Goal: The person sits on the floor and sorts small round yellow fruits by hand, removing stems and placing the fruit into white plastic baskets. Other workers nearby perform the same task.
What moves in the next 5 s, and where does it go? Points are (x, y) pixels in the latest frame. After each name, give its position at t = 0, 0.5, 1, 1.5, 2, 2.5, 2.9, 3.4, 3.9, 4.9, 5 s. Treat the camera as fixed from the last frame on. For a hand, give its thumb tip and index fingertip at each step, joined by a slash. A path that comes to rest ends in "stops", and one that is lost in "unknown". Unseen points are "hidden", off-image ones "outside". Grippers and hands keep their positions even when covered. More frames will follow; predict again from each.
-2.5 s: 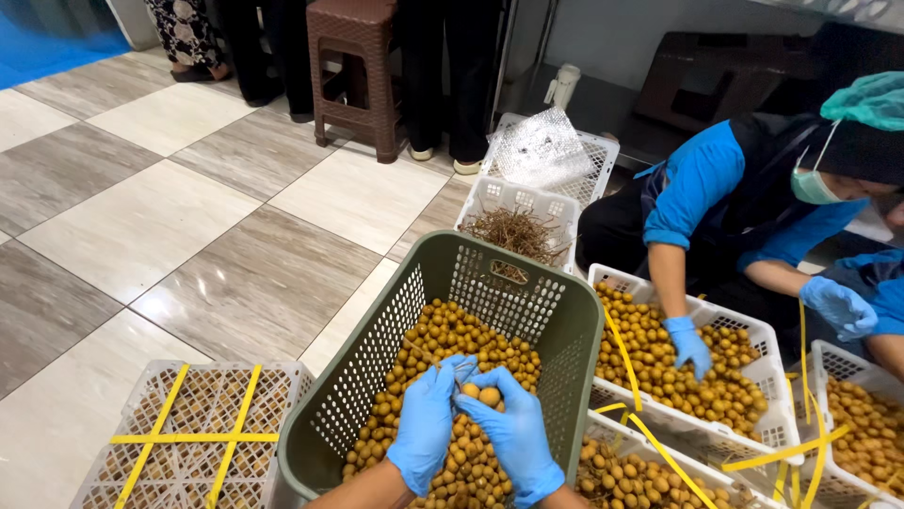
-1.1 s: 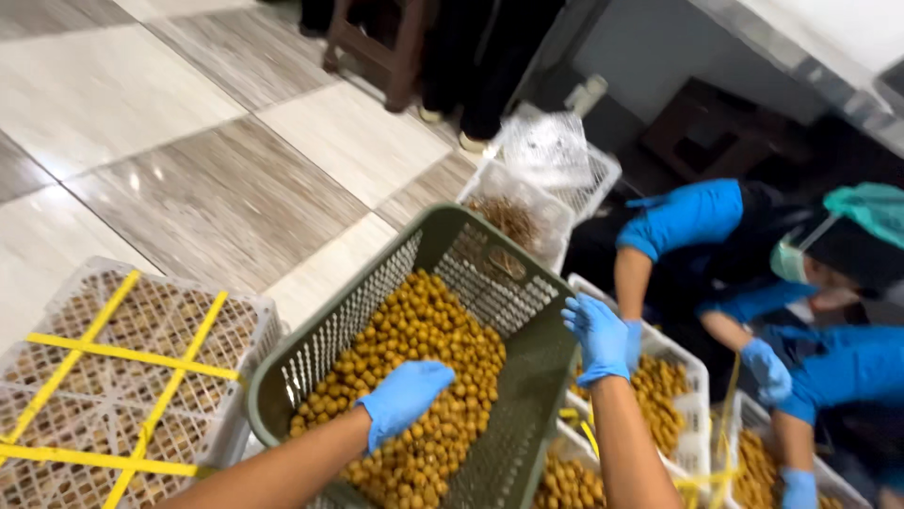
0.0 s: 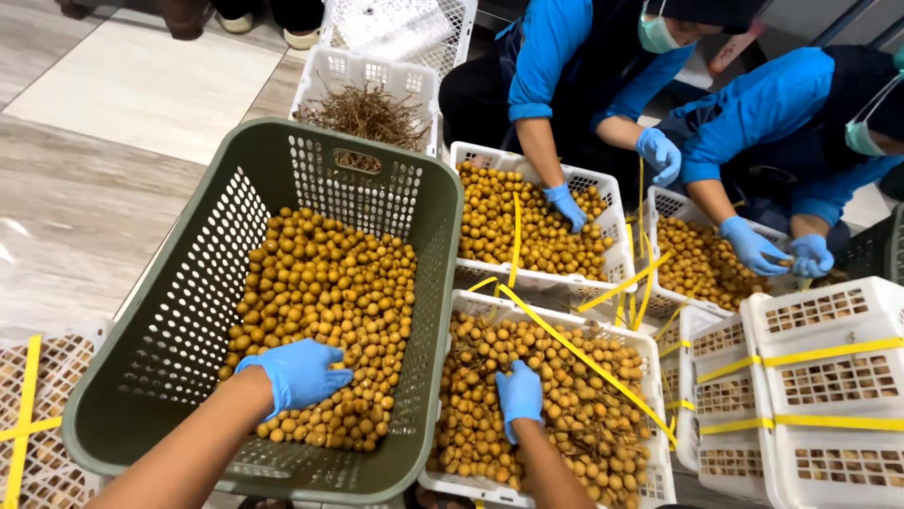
thin twig with a few longans: hidden hidden (528, 365) (390, 341) (249, 343) (152, 332) (191, 329) (229, 322) (226, 315) (226, 316) (234, 315)
left hand: (351, 379)/(333, 370) (350, 386)/(346, 368) (366, 373)/(358, 347) (409, 348)/(409, 341) (237, 331)/(244, 323) (139, 325)/(149, 320) (195, 313)/(209, 305) (223, 310)/(261, 314) (195, 302)/(241, 293) (216, 299)/(249, 286) (228, 304)/(261, 291)
right hand: (498, 373)/(509, 367) (520, 388)/(513, 385) (532, 373)/(525, 361) (402, 346)/(384, 307) (296, 395)/(282, 357) (269, 328)/(279, 317) (211, 389)/(193, 348) (240, 364)/(236, 336) (276, 343)/(265, 327) (247, 377)/(261, 323) (245, 378)/(250, 336)

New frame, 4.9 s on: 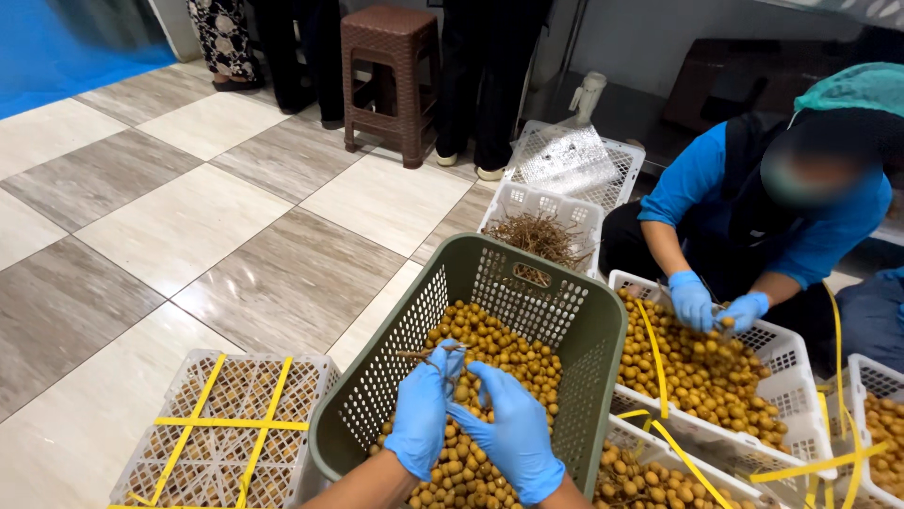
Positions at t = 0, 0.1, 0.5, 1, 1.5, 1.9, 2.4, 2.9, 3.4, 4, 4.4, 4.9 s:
thin twig with a few longans: (446, 362) (452, 363) (453, 365) (445, 358) (472, 366) (487, 345) hidden hidden hidden hidden hidden hidden
left hand: (439, 349)/(456, 346) (446, 355)/(464, 352) (451, 357)/(470, 357) (438, 351)/(460, 354) (475, 367)/(490, 379) (490, 381)/(483, 358) (470, 445)/(462, 434) (445, 459)/(442, 437) (429, 475)/(428, 449) (427, 469)/(429, 437) (443, 474)/(435, 445) (484, 463)/(483, 428)
right hand: (457, 409)/(474, 372) (455, 409)/(465, 379) (461, 401)/(471, 383) (490, 398)/(486, 390) (493, 368)/(484, 352) (512, 342)/(503, 335) (645, 309)/(640, 295) outside outside/(690, 492) outside outside outside

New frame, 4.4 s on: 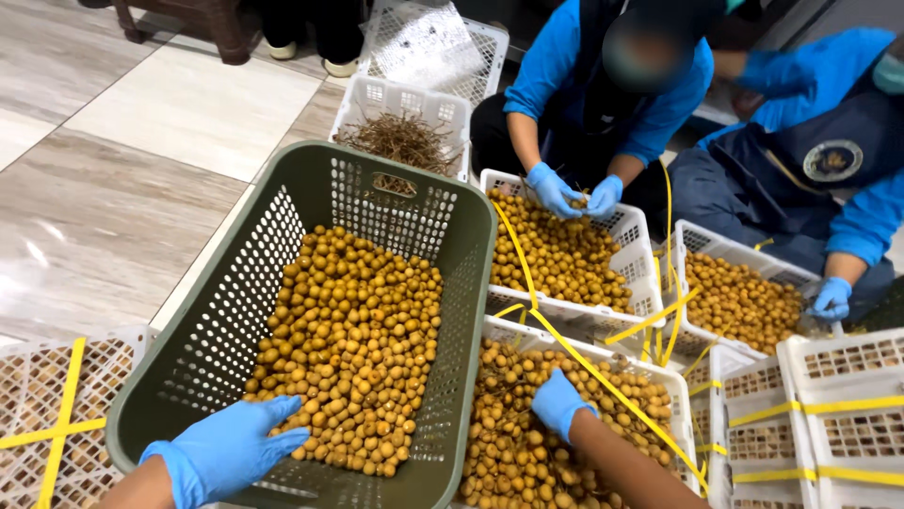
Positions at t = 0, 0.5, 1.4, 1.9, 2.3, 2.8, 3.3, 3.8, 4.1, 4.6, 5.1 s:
large longan bunch on a branch: (537, 417) (577, 409) (319, 381) (248, 364) (261, 376) (279, 371) (276, 368) (285, 364) (295, 360) (292, 362) (290, 354)
left hand: (303, 438)/(294, 404) (345, 420)/(344, 377) (326, 375)/(347, 342) (251, 350)/(266, 336) (263, 346)/(256, 358) (275, 354)/(262, 359) (259, 336)/(250, 342) (272, 331)/(260, 340) (281, 330)/(266, 340) (281, 328)/(272, 334) (282, 324)/(276, 327)
right hand: (545, 405)/(549, 409) (600, 408)/(602, 399) (332, 372)/(284, 344) (257, 349)/(244, 321) (255, 406)/(266, 365) (303, 367)/(306, 337) (323, 395)/(310, 355) (317, 375)/(315, 345) (317, 358)/(331, 337) (341, 356)/(326, 358) (336, 361)/(324, 344)

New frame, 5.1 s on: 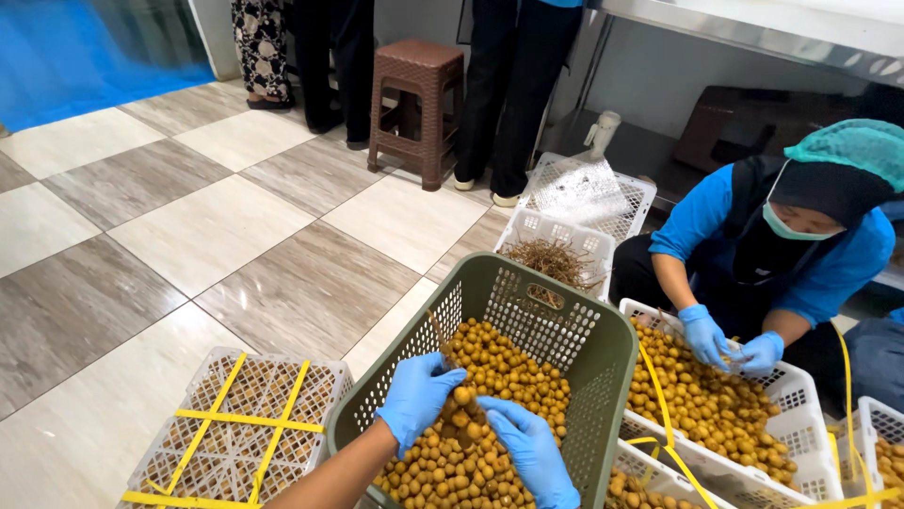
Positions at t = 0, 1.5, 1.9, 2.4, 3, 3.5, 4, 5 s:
large longan bunch on a branch: (460, 399) (476, 405) (469, 411) (480, 412) (481, 392) stops
left hand: (462, 373)/(455, 375) (478, 382)/(461, 389) (475, 387)/(466, 397) (480, 381)/(473, 394) (471, 364)/(471, 370) (473, 356)/(475, 359) (477, 359)/(479, 362) (491, 372)/(491, 372)
right hand: (492, 414)/(483, 400) (506, 413)/(509, 381) (483, 425)/(479, 387) (511, 399)/(527, 388) (501, 418)/(510, 395) (508, 412)/(504, 396) (509, 414)/(511, 404) (504, 408)/(512, 393)

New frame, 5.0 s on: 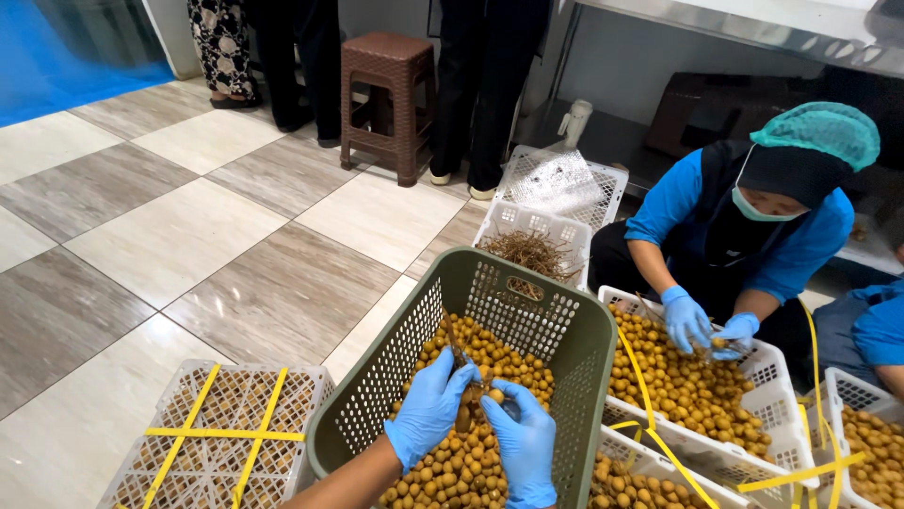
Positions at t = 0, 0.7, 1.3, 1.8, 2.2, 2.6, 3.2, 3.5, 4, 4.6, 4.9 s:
large longan bunch on a branch: (469, 389) (467, 398) (468, 386) (443, 378) (449, 392) (462, 388) (452, 384) (449, 388) (464, 400) (450, 407) (470, 404)
left hand: (470, 367)/(470, 367) (467, 368)/(468, 372) (465, 363)/(466, 367) (437, 341)/(444, 348) (451, 353)/(457, 362) (463, 357)/(466, 364) (447, 354)/(456, 358) (450, 361)/(456, 362) (471, 383)/(467, 392) (463, 363)/(463, 378) (484, 391)/(482, 393)
right hand: (485, 401)/(493, 386) (491, 411)/(486, 389) (476, 408)/(482, 392) (511, 395)/(504, 376) (469, 413)/(464, 389) (478, 398)/(482, 391) (472, 410)/(477, 384) (444, 419)/(464, 388) (485, 399)/(491, 382) (527, 391)/(523, 373) (494, 401)/(499, 375)

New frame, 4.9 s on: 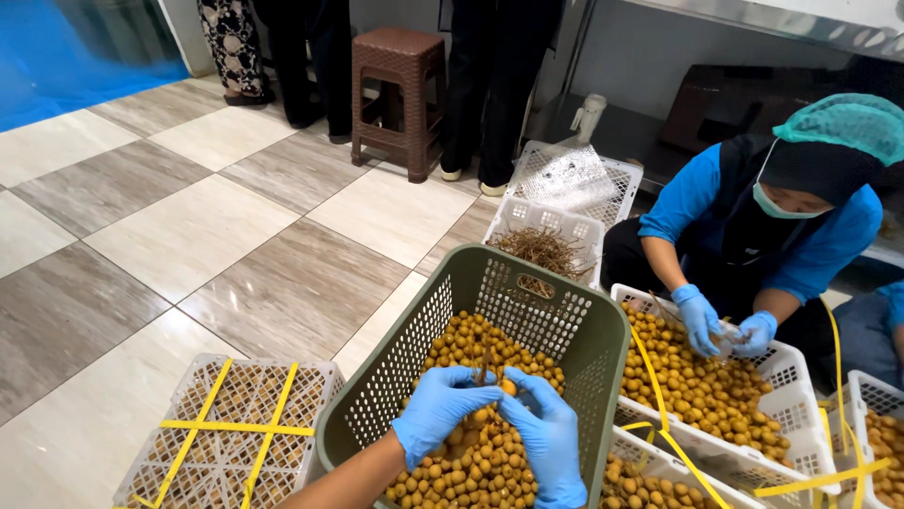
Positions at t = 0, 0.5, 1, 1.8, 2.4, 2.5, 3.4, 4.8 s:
large longan bunch on a branch: (477, 403) (465, 415) (449, 404) (443, 438) (449, 398) (452, 395) (436, 379) (436, 374)
left hand: (491, 390)/(490, 393) (484, 385)/(487, 393) (460, 366)/(459, 368) (452, 378)/(453, 384) (458, 358)/(460, 365) (461, 357)/(463, 362) (450, 349)/(451, 353) (441, 352)/(447, 348)
right hand: (502, 401)/(507, 374) (498, 409)/(492, 386) (496, 392)/(511, 361) (462, 421)/(468, 397) (460, 387)/(466, 370) (459, 384)/(465, 371) (476, 367)/(466, 355) (466, 406)/(468, 385)

